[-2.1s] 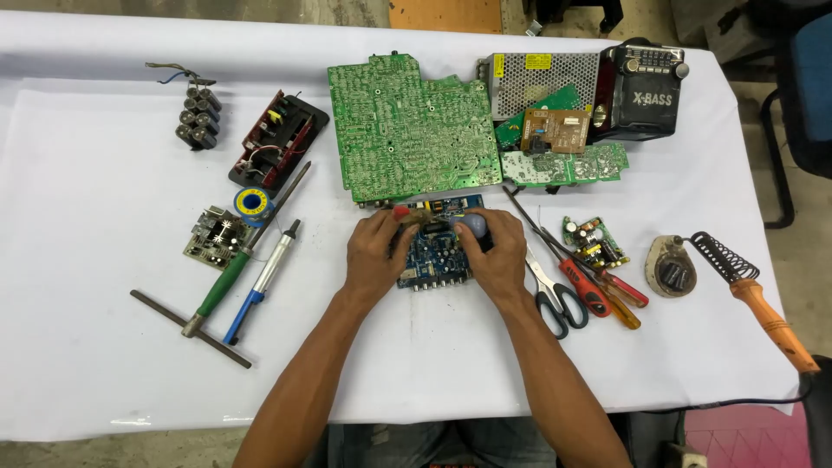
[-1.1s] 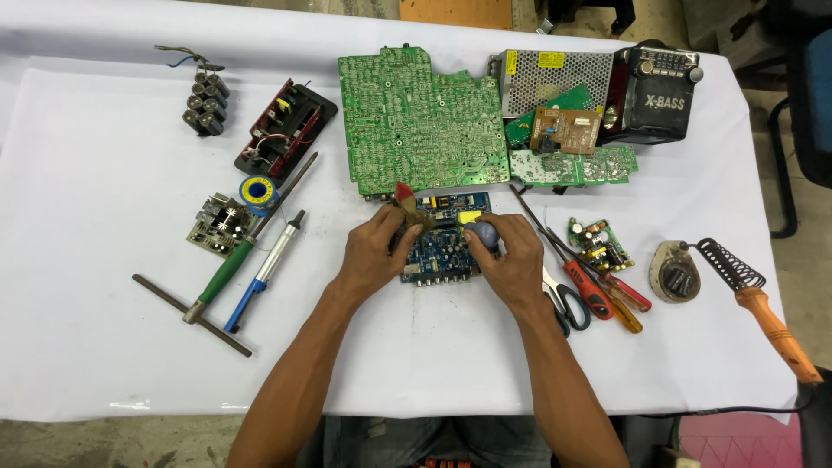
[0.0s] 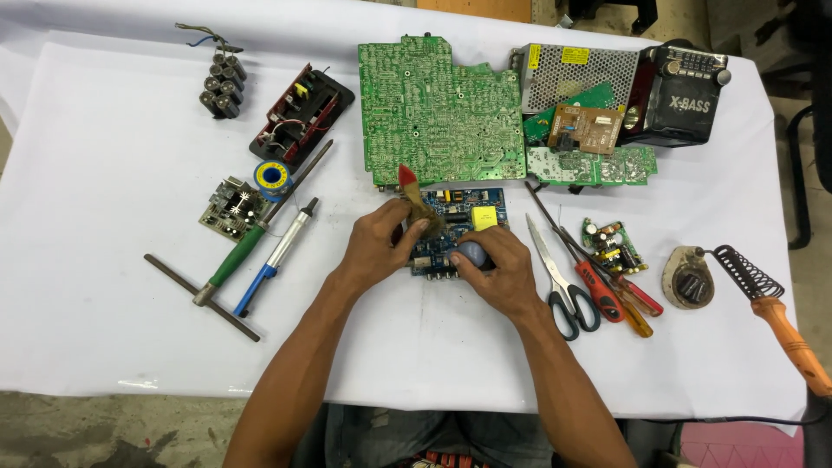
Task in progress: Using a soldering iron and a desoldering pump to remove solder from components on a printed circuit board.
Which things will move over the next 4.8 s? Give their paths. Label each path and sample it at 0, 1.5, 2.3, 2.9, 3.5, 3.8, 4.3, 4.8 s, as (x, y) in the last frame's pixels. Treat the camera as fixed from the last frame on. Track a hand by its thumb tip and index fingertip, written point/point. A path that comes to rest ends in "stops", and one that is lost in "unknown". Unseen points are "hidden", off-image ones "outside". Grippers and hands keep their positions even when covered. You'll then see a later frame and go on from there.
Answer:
wooden paintbrush with red tip: (417, 203) (416, 211) (417, 212) (421, 209) (429, 205) (428, 204) (432, 206) (439, 222)
blue-handled screwdriver: (469, 252) (473, 247) (457, 246) (458, 250) (472, 225) (498, 219) (499, 219) (505, 227)
left hand: (426, 221)/(416, 221) (428, 223)/(420, 222) (424, 219)/(414, 218) (424, 225)/(415, 220) (432, 218)/(423, 211) (433, 214)/(421, 212) (434, 219)/(424, 216) (441, 234)/(431, 230)
right hand: (454, 253)/(460, 242) (458, 249)/(466, 235) (447, 250)/(453, 232) (446, 254)/(453, 237) (464, 229)/(476, 211) (485, 218)/(496, 202) (486, 219)/(496, 205) (492, 223)/(498, 212)

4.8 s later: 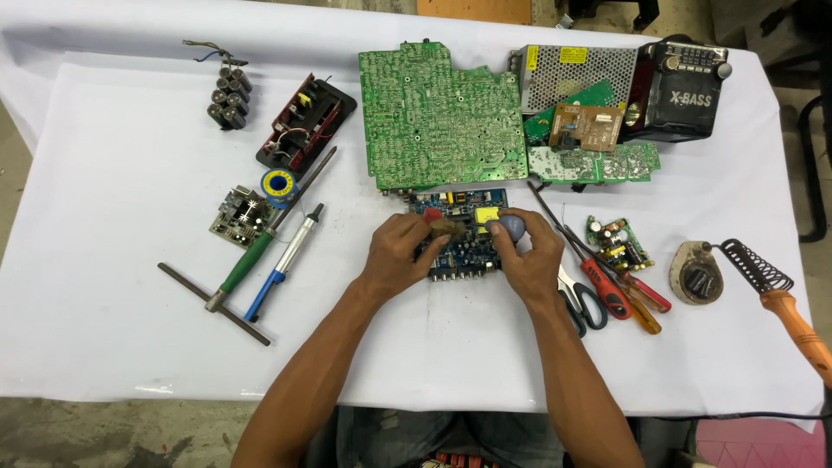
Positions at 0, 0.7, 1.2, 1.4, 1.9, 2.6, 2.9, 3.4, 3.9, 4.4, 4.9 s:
wooden paintbrush with red tip: (443, 225) (453, 232) (441, 230) (455, 238) (450, 233) (447, 234) (449, 238) (454, 240) (453, 236) (452, 233) (447, 229)
blue-handled screwdriver: (508, 227) (507, 236) (512, 238) (502, 242) (509, 239) (524, 237) (509, 241) (507, 241) (509, 236) (515, 233) (521, 231)
left hand: (445, 237)/(436, 232) (452, 240)/(454, 231) (454, 243)/(447, 236) (454, 248)/(448, 240) (450, 248)/(439, 245) (446, 250)/(433, 246) (451, 253)/(440, 249) (453, 253)/(444, 248) (457, 247)/(447, 241) (453, 243)/(445, 236) (450, 241)/(448, 229)
right hand: (495, 224)/(501, 214) (491, 233)/(499, 226) (496, 231)/(502, 227) (486, 240)/(493, 231) (492, 234)/(501, 228) (505, 231)/(514, 228) (491, 238)/(500, 231) (492, 237)/(495, 233) (491, 231)/(500, 225) (497, 226)/(505, 223) (504, 223)/(513, 222)

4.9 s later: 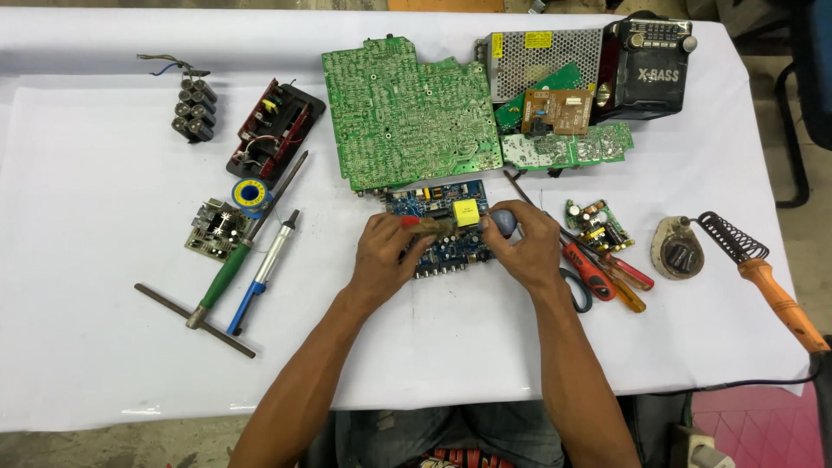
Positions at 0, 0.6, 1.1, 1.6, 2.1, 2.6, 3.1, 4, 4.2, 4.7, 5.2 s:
wooden paintbrush with red tip: (426, 226) (431, 233) (448, 257) (476, 299) (440, 243) (418, 215) (421, 219) (412, 211) stops
blue-handled screwdriver: (501, 222) (502, 232) (500, 230) (495, 235) (516, 226) (515, 226) (478, 224) (465, 226) (460, 230) (462, 227) (472, 217)
left hand: (431, 238)/(428, 226) (433, 243)/(431, 231) (448, 262)/(452, 245) (471, 279)/(472, 275) (437, 245)/(438, 227) (426, 231)/(416, 225) (421, 227)/(414, 217) (416, 222)/(405, 214) stops
right hand: (482, 215)/(492, 213) (483, 225)/(492, 221) (482, 225)/(489, 221) (474, 232)/(483, 225) (497, 218)/(505, 220) (497, 218)/(502, 218) (466, 225)/(472, 209) (453, 231)/(461, 212) (449, 239)/(454, 219) (452, 234)/(456, 215) (463, 221)/(465, 210)

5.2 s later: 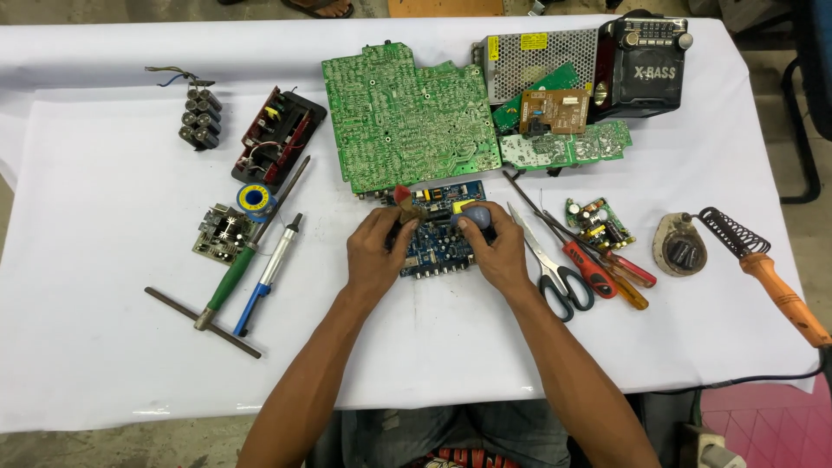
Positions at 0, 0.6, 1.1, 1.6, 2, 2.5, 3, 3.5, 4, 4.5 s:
wooden paintbrush with red tip: (407, 208) (406, 206) (406, 207) (392, 197) (388, 196) (380, 189) (393, 184) (391, 190) stops
blue-handled screwdriver: (472, 217) (471, 219) (476, 215) (464, 230) (465, 231) (459, 231) (462, 234) (466, 236) (461, 235) (469, 232)
large green circuit board: (410, 121) (410, 121) (410, 121) (410, 121) (410, 121) (396, 105) stops
left hand: (415, 221)/(406, 211) (413, 220)/(405, 211) (414, 221)/(405, 212) (410, 216)/(401, 213) (408, 213)/(401, 220) (397, 198)/(385, 205) (413, 204)/(405, 210) (409, 207)/(401, 222) stops
right hand: (463, 222)/(465, 211) (463, 221)/(459, 214) (476, 212)/(463, 209) (453, 235)/(453, 219) (453, 232)/(450, 220) stops

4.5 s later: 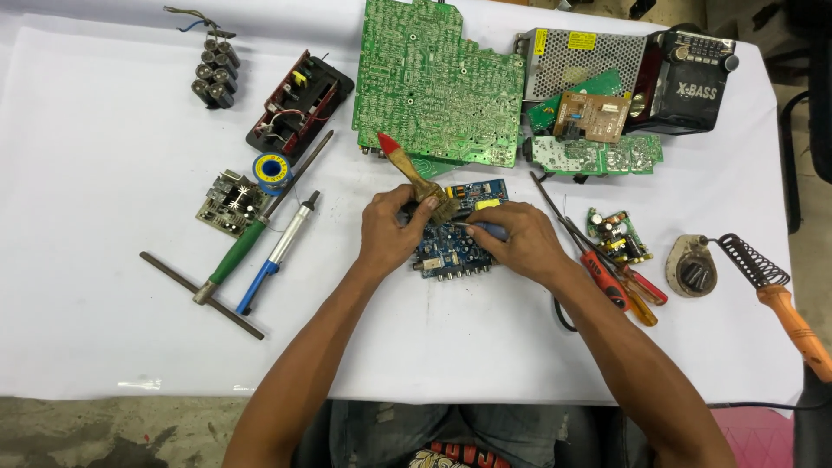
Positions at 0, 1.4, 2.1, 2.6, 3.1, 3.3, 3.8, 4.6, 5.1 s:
wooden paintbrush with red tip: (416, 179) (408, 177) (445, 209) (458, 208) (444, 199) (464, 210) (465, 234) (447, 217) (453, 221)
blue-handled screwdriver: (487, 230) (509, 211) (492, 203) (492, 211) (495, 211) (496, 209) (496, 210) (509, 220) (502, 219)
left hand: (432, 196)/(425, 210) (431, 196)/(421, 200) (440, 216)/(434, 204) (443, 217)/(441, 205) (436, 213)/(430, 201) (448, 220)/(450, 204) (447, 226)/(463, 209) (439, 225)/(432, 221) (446, 226)/(438, 218)
right hand: (472, 230)/(468, 221) (504, 225)/(508, 196) (479, 204)/(487, 194) (479, 208)/(486, 200) (477, 208)/(489, 199) (484, 208)/(492, 197) (483, 207)/(487, 198) (493, 211)/(496, 210) (487, 210)/(493, 208)

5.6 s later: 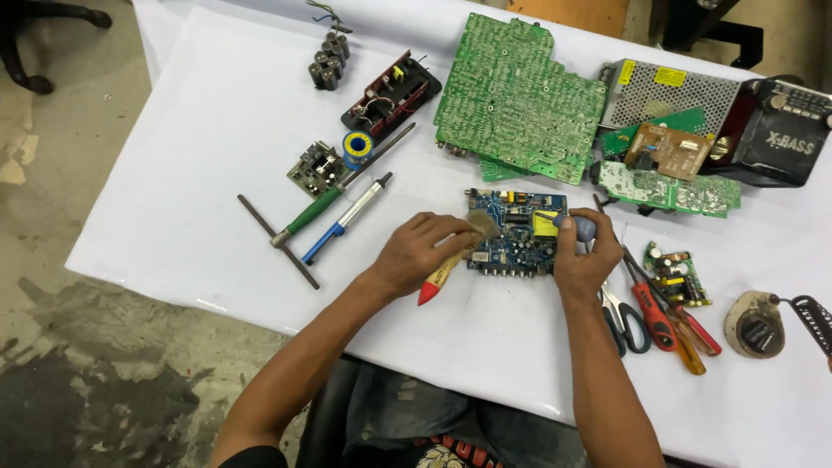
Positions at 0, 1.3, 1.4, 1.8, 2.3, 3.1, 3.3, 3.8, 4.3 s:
wooden paintbrush with red tip: (455, 257) (423, 202) stops
blue-handled screwdriver: (575, 226) (576, 224) (577, 224) (581, 226) (535, 261) (579, 243) (573, 242) (604, 240) (600, 239)
T-handle driver with green grip: (312, 212) (326, 202) (327, 202) (312, 199) (424, 244) (537, 222) (528, 219) (575, 206) (570, 207)
blue and yellow solder spool: (358, 148) (358, 148) (358, 148) (361, 143) (386, 187) (461, 219) (440, 210) (391, 189) (354, 192)
left hand: (464, 248)/(475, 238) (331, 213)/(316, 204) (322, 215)/(312, 206) (308, 214)/(296, 201) (402, 259)/(403, 248) (454, 251)/(444, 200) (462, 244)/(472, 204) (392, 212)/(389, 178) (363, 199)/(337, 203)
right hand: (568, 219)/(571, 213) (563, 217)/(568, 211) (564, 215)/(568, 210) (564, 218)/(570, 211) (518, 259)/(535, 248) (558, 240)/(579, 222) (551, 239)/(571, 221) (582, 238)/(603, 213) (581, 237)/(601, 214)

